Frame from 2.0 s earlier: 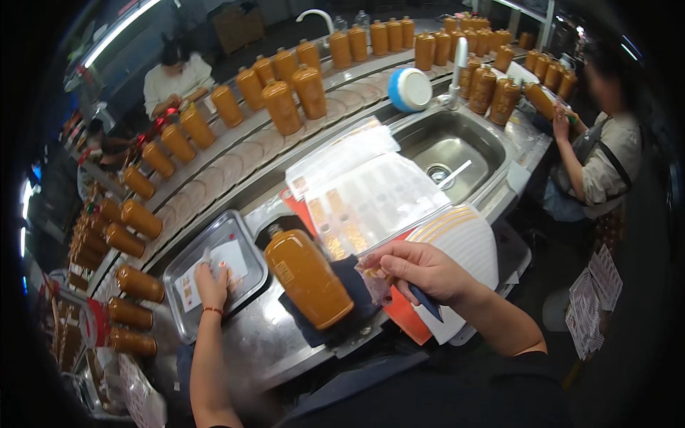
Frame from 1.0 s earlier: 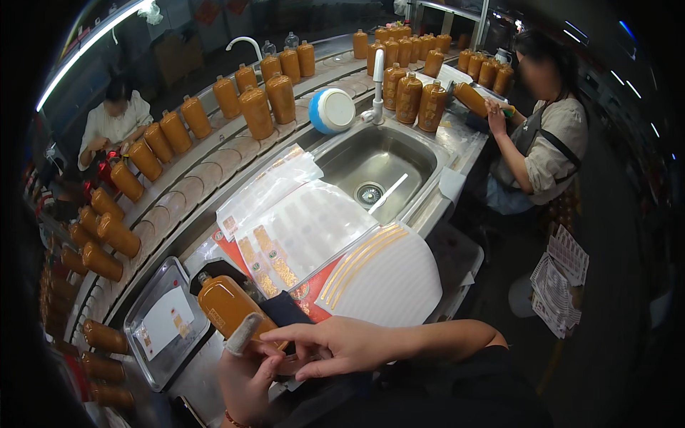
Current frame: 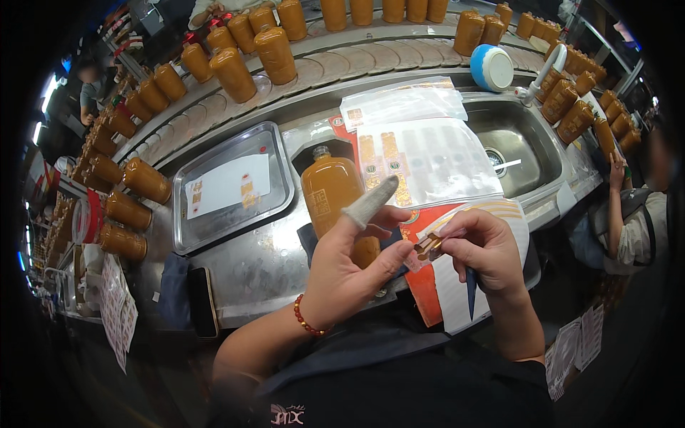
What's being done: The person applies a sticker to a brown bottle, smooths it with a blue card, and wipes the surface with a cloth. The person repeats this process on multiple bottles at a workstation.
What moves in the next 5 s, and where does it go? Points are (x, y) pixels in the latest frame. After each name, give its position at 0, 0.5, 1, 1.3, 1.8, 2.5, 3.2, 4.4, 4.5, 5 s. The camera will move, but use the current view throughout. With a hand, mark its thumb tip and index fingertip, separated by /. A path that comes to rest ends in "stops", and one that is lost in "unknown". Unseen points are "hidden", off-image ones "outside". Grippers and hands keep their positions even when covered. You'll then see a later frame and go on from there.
brown bottle: (336, 200) (336, 200) (336, 200) (341, 212) (335, 222) (351, 215) (351, 215) (355, 215) stops
gold and red sticker: (425, 249) (413, 241) (413, 234) (486, 162) (499, 168) (439, 179) (396, 225) (351, 201) stops
blue card: (471, 289) (468, 291) (478, 284) (518, 188) (516, 176) (494, 213) (457, 250) (390, 200) stops
left hand: (402, 245)/(391, 186) (394, 244)/(387, 193) (381, 245)/(362, 187) (358, 272)/(332, 224) (373, 278)/(322, 214) (374, 272)/(313, 202) (377, 271)/(345, 210) (359, 231)/(321, 188) stops
right hand: (443, 249)/(439, 233) (442, 243)/(436, 236) (452, 234)/(450, 228) (501, 158)/(499, 155) (514, 165)/(517, 164) (469, 170)/(459, 163) (429, 214)/(409, 207) (342, 174)/(340, 175) stops

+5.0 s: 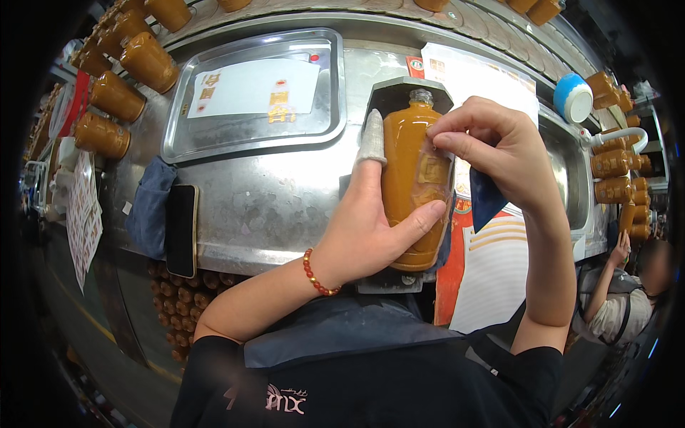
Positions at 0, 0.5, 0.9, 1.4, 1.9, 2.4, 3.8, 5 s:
blue card: (487, 200) (484, 200) (484, 199) (481, 201) (476, 202) (471, 195) (471, 202) (477, 201)
left hand: (425, 209)/(393, 138) (426, 208)/(393, 137) (425, 209)/(391, 141) (426, 209)/(391, 138) (428, 176)/(381, 103) (415, 166)/(390, 111) (413, 135)/(401, 95) (408, 143)/(403, 91)
right hand: (441, 141)/(435, 136) (441, 142)/(433, 136) (442, 141)/(434, 136) (440, 142)/(434, 136) (438, 141)/(430, 131) (437, 134)/(430, 123) (436, 139)/(427, 114) (435, 135)/(429, 120)

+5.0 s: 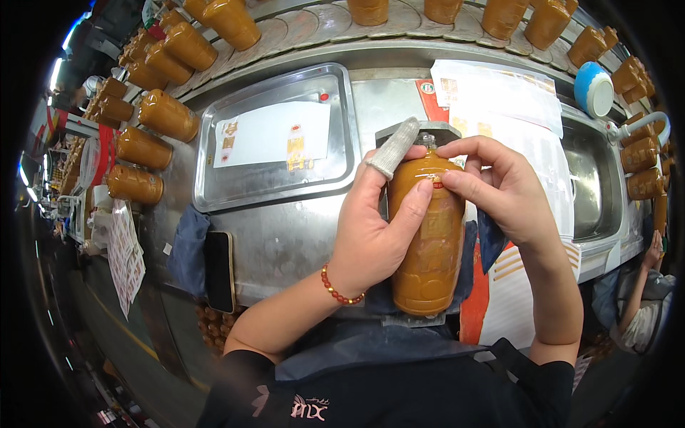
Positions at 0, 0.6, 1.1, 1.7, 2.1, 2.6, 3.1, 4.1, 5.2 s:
blue card: (490, 242) (483, 273) (482, 277) (486, 263) (487, 272) (478, 297) (483, 294) (481, 283) (482, 282)
left hand: (417, 189)/(406, 132) (426, 212)/(393, 149) (432, 227)/(398, 161) (428, 203)/(395, 149) (420, 214)/(393, 162) (425, 252)/(397, 183) (425, 244)/(405, 191) (422, 255)/(399, 187) (429, 250)/(400, 180)
right hand: (444, 178)/(438, 158) (447, 220)/(455, 161) (446, 222)/(453, 160) (450, 206)/(449, 156) (455, 222)/(458, 164) (441, 257)/(460, 172) (452, 247)/(450, 189) (460, 230)/(450, 192) (472, 222)/(461, 184)

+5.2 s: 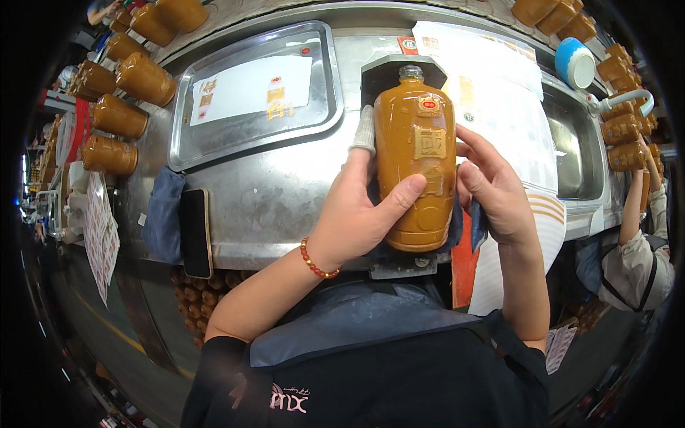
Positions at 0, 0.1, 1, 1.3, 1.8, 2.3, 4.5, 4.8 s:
gold and red sticker: (430, 146) (430, 144) (438, 161) (433, 156) (426, 154) (433, 156) (434, 147) (433, 148)
blue card: (475, 223) (486, 203) (464, 127) (507, 110) (471, 137) (453, 60) (460, 173) (477, 103)
left hand: (420, 180)/(385, 120) (423, 187)/(383, 122) (429, 254)/(382, 136) (415, 150)/(375, 92) (426, 182)/(372, 96) (424, 228)/(379, 114) (423, 240)/(379, 125) (425, 246)/(386, 128)
right hand: (461, 156)/(446, 127) (483, 135)/(450, 128) (466, 142)/(453, 108) (508, 102)/(497, 74) (468, 145)/(457, 118) (439, 67)/(430, 55) (476, 181)/(467, 163) (473, 127)/(463, 99)

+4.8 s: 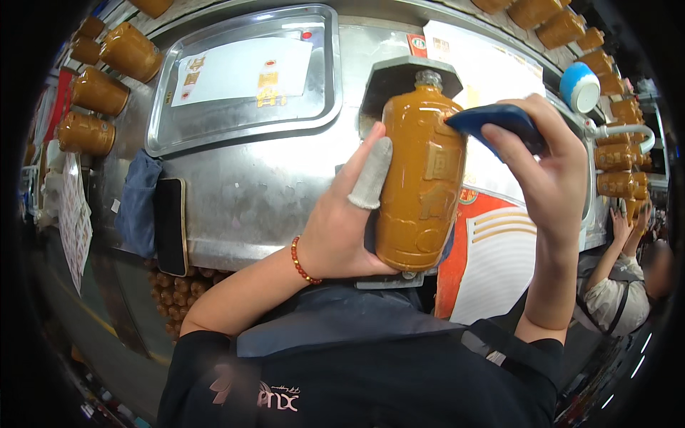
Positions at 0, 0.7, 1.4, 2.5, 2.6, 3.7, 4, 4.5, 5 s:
blue card: (495, 125) (461, 198) (469, 170) (493, 178) (488, 194) (410, 270) (416, 250) (444, 260) (490, 190)
right hand: (485, 148)/(482, 118) (480, 210)/(472, 177) (491, 152)/(489, 134) (485, 174)/(490, 166) (479, 187)/(484, 178) (446, 247)/(429, 242) (443, 249)/(420, 239) (451, 262)/(439, 237) (483, 194)/(492, 179)

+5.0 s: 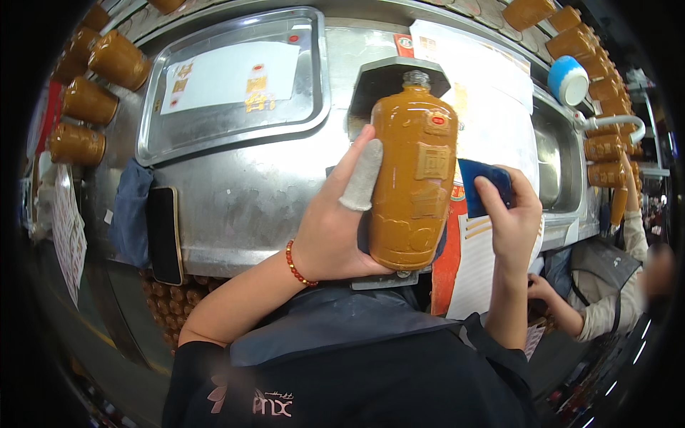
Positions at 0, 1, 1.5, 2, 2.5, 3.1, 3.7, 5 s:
blue card: (482, 186) (439, 234) (461, 187) (491, 109) (508, 250) (523, 272) (530, 169) (494, 88)
blue-grey wiping cloth: (132, 214) (132, 214) (132, 214) (132, 214) (133, 194) (442, 187) (372, 244) (118, 213)
left hand: (408, 260)/(383, 137) (409, 259)/(380, 137) (410, 257)/(388, 139) (413, 255)/(398, 146) (152, 190)/(134, 185) (444, 214)/(443, 186) (325, 227)/(355, 203) (246, 95)/(233, 79)
right hand: (475, 190)/(483, 175) (468, 232)/(459, 208) (463, 196)/(459, 174) (476, 140)/(466, 111) (506, 254)/(510, 238) (519, 273)/(525, 264) (543, 145)/(527, 144) (466, 59)/(469, 68)

